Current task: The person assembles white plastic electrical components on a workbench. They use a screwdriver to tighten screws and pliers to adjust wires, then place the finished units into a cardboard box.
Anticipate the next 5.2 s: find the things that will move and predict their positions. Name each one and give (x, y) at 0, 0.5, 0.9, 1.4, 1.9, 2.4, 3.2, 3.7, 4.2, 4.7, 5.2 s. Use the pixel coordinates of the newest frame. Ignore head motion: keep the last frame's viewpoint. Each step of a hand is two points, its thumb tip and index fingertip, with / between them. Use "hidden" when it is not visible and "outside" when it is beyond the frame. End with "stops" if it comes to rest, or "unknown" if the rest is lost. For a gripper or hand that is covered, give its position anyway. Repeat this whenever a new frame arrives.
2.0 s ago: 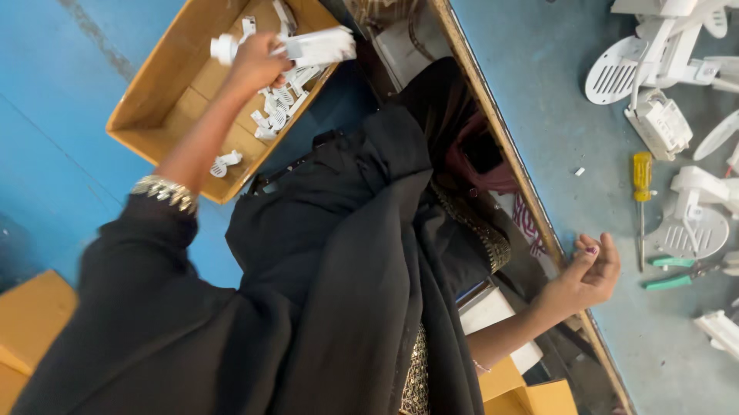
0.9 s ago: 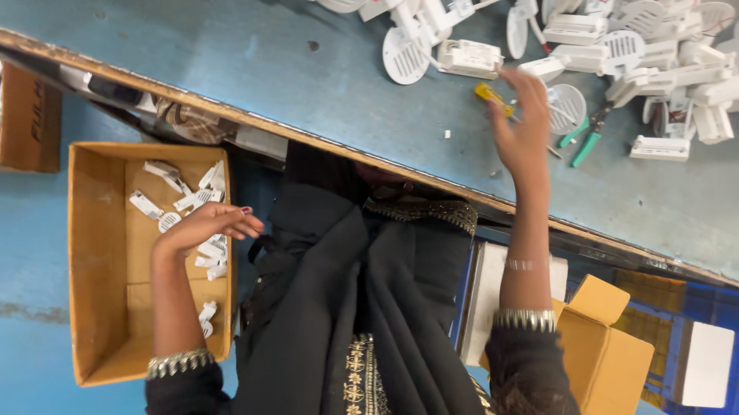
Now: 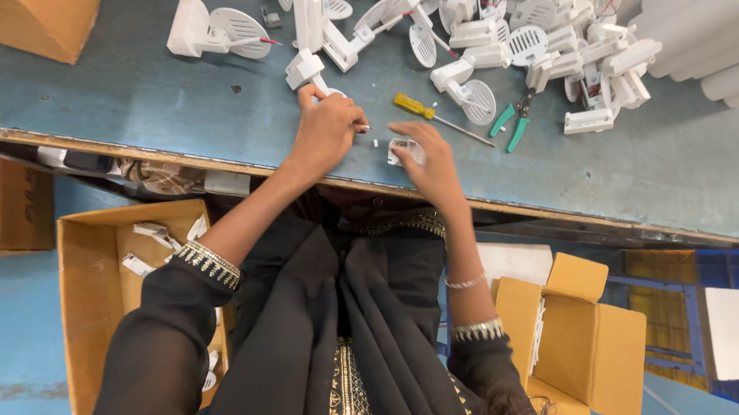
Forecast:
white fixture with round slotted plate: (309, 75) (320, 81) (344, 115) (354, 49) (364, 84) (360, 89) (364, 97) (361, 99) (359, 106) stops
yellow-handled screwdriver: (434, 116) (434, 116) (434, 116) (434, 116) (434, 116) (434, 116) (426, 122) (476, 67) (495, 129) (469, 130) (466, 130)
left hand: (362, 127)/(359, 129) (367, 130)/(360, 127) (362, 140)/(321, 103) (359, 100)/(379, 81) (372, 147)/(381, 125) (374, 126)/(376, 124) (378, 134)/(379, 129) (381, 141)/(384, 139) (375, 142)/(381, 139) (370, 146)/(379, 140) (371, 146)/(379, 140)
right hand: (394, 150)/(394, 129) (381, 129)/(384, 129) (401, 124)/(401, 126) (391, 128)/(393, 129) (389, 133)/(388, 129) (392, 128)/(390, 126) (406, 120)/(405, 120) (463, 80)/(470, 58) (575, 102)/(520, 137) (514, 104)/(490, 136) (509, 105)/(487, 135)

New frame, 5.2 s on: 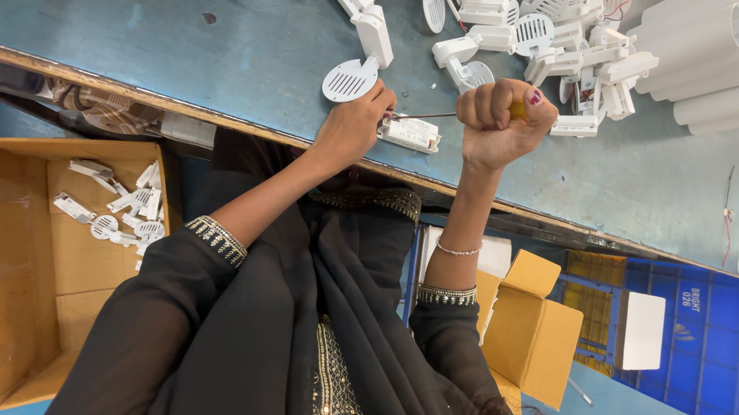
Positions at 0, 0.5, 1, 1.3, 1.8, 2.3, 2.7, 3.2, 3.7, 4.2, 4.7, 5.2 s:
yellow-handled screwdriver: (479, 113) (478, 112) (473, 111) (475, 112) (475, 112) (471, 113) (482, 112) (485, 118) (482, 115) (551, 99) (435, 133) (436, 132)
left hand: (375, 115)/(385, 109) (375, 116)/(385, 110) (376, 116)/(385, 106) (379, 113)/(391, 107) (377, 109)/(388, 106) (379, 115)/(387, 113) (381, 112)/(388, 113) (385, 116)/(385, 113) (389, 119)/(387, 114) (392, 123)/(393, 118) (391, 135)/(387, 126) (392, 133)/(391, 125)
right hand: (541, 94)/(507, 123) (540, 94)/(509, 124) (535, 92)/(504, 122) (536, 92)/(505, 122) (538, 95)/(505, 124) (525, 95)/(497, 125) (531, 96)/(510, 117) (547, 88)/(521, 125) (535, 86)/(518, 122) (582, 69)/(544, 114) (402, 143)/(416, 117) (409, 134)/(414, 114)

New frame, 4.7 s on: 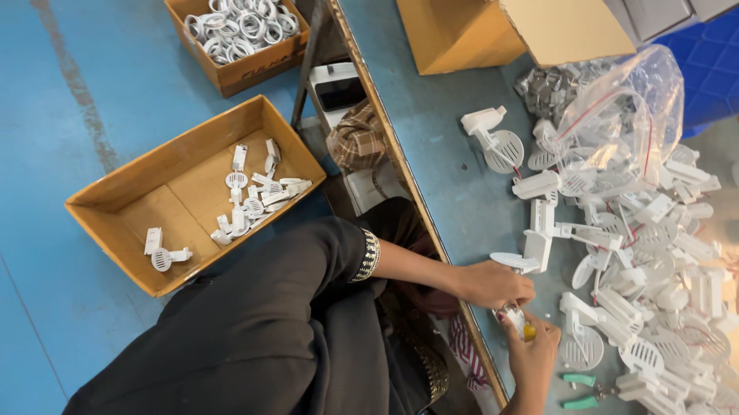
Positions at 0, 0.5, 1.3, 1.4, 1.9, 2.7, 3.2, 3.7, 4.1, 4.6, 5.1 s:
white fixture with round slotted plate: (528, 256) (532, 259) (532, 251) (535, 250) (544, 259) (540, 255) stops
yellow-handled screwdriver: (530, 337) (533, 337) (576, 305) (598, 309) (642, 342) (690, 359) (660, 358) (656, 351) (656, 348) (667, 356) (670, 360)
left hand: (511, 309)/(514, 301) (513, 309)/(517, 303) (519, 294)/(521, 291) (518, 294)/(522, 287) (514, 299)/(521, 298) (515, 296)/(515, 294) (513, 291)/(515, 290) (513, 293)/(514, 291) (508, 293)/(506, 294) (509, 288)/(508, 288) (511, 292)/(512, 294)
right hand: (501, 320)/(523, 313) (516, 319)/(529, 311) (527, 304)/(533, 311) (528, 303)/(534, 310) (527, 307)/(530, 312) (649, 377)/(599, 372) (679, 407)/(622, 396) (671, 392)/(618, 386) (670, 384)/(620, 381) stops

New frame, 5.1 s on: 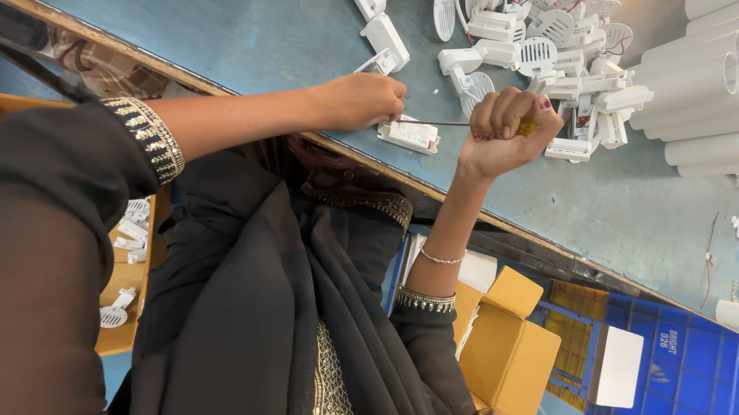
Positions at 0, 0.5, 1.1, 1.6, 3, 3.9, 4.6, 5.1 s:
white fixture with round slotted plate: (385, 52) (385, 51) (389, 53) (383, 54) (357, 52) (360, 56) (362, 60) (363, 63)
white rectangular driver module: (409, 135) (409, 135) (409, 135) (401, 132) (371, 120) stops
yellow-handled screwdriver: (487, 126) (488, 124) (489, 122) (436, 155) (435, 103) stops
small grey terminal cover: hidden hidden hidden hidden hidden hidden (416, 98) (400, 109)
left hand: (386, 118)/(389, 119) (383, 120)/(384, 113) (390, 117)/(392, 113) (385, 116)/(396, 111) (363, 110)/(381, 92) (363, 111)/(373, 100) (364, 115)/(371, 106) (360, 114)/(370, 109)
right hand: (551, 103)/(512, 135) (551, 103)/(513, 134) (554, 103)/(517, 134) (389, 141)/(405, 110) outside unknown

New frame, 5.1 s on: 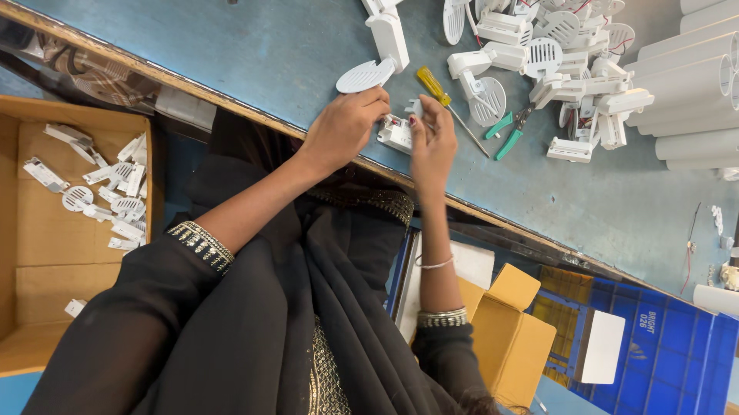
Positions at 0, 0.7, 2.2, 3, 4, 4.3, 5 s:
white fixture with round slotted plate: (381, 62) (378, 70) (400, 81) (399, 82) (290, 90) (40, 183) (74, 215)
white rectangular driver module: (400, 135) (398, 133) (405, 152) (408, 148) (350, 158) outside (68, 200)
small grey terminal cover: (413, 108) (398, 119) hidden hidden hidden hidden hidden
left hand: (376, 115)/(386, 110) (373, 119)/(380, 118) (387, 133)/(396, 118) (387, 133)/(394, 122) (365, 102)/(379, 63) (37, 133)/(43, 134) (107, 192)/(73, 196)
right hand: (415, 115)/(424, 93) (399, 132)/(402, 106) (394, 152)/(409, 119) (394, 150)/(403, 127) (405, 133)/(444, 110) (402, 146)/(433, 126) (436, 196)/(455, 179)

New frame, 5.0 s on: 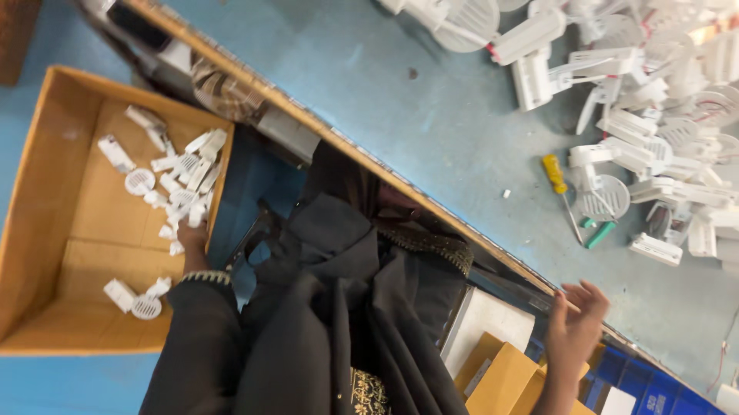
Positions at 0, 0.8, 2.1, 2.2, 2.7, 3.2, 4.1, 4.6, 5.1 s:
white fixture with round slotted plate: (182, 217) (198, 260) (198, 260) (198, 260) (198, 260) (198, 260) hidden hidden hidden
white fixture with round slotted plate: (448, 17) (448, 17) (460, 25) (455, 22) (446, 25) (462, 30) (468, 59) (450, 62) (444, 84)
bunch of white driver modules: hidden hidden hidden hidden outside outside (644, 192) (633, 195) (633, 195)
white rectangular driver module: hidden hidden hidden hidden hidden outside (627, 153) (630, 158) (523, 204)
left hand: (215, 199)/(181, 196) (512, 145)/(545, 104) (500, 101)/(508, 95) (497, 97)/(506, 88) (494, 97)/(509, 71) (502, 100)/(506, 95) (511, 138)/(515, 132) (501, 140)/(503, 135) (490, 161)/(492, 155)
right hand: (560, 292)/(584, 283) (506, 84)/(512, 78) unknown

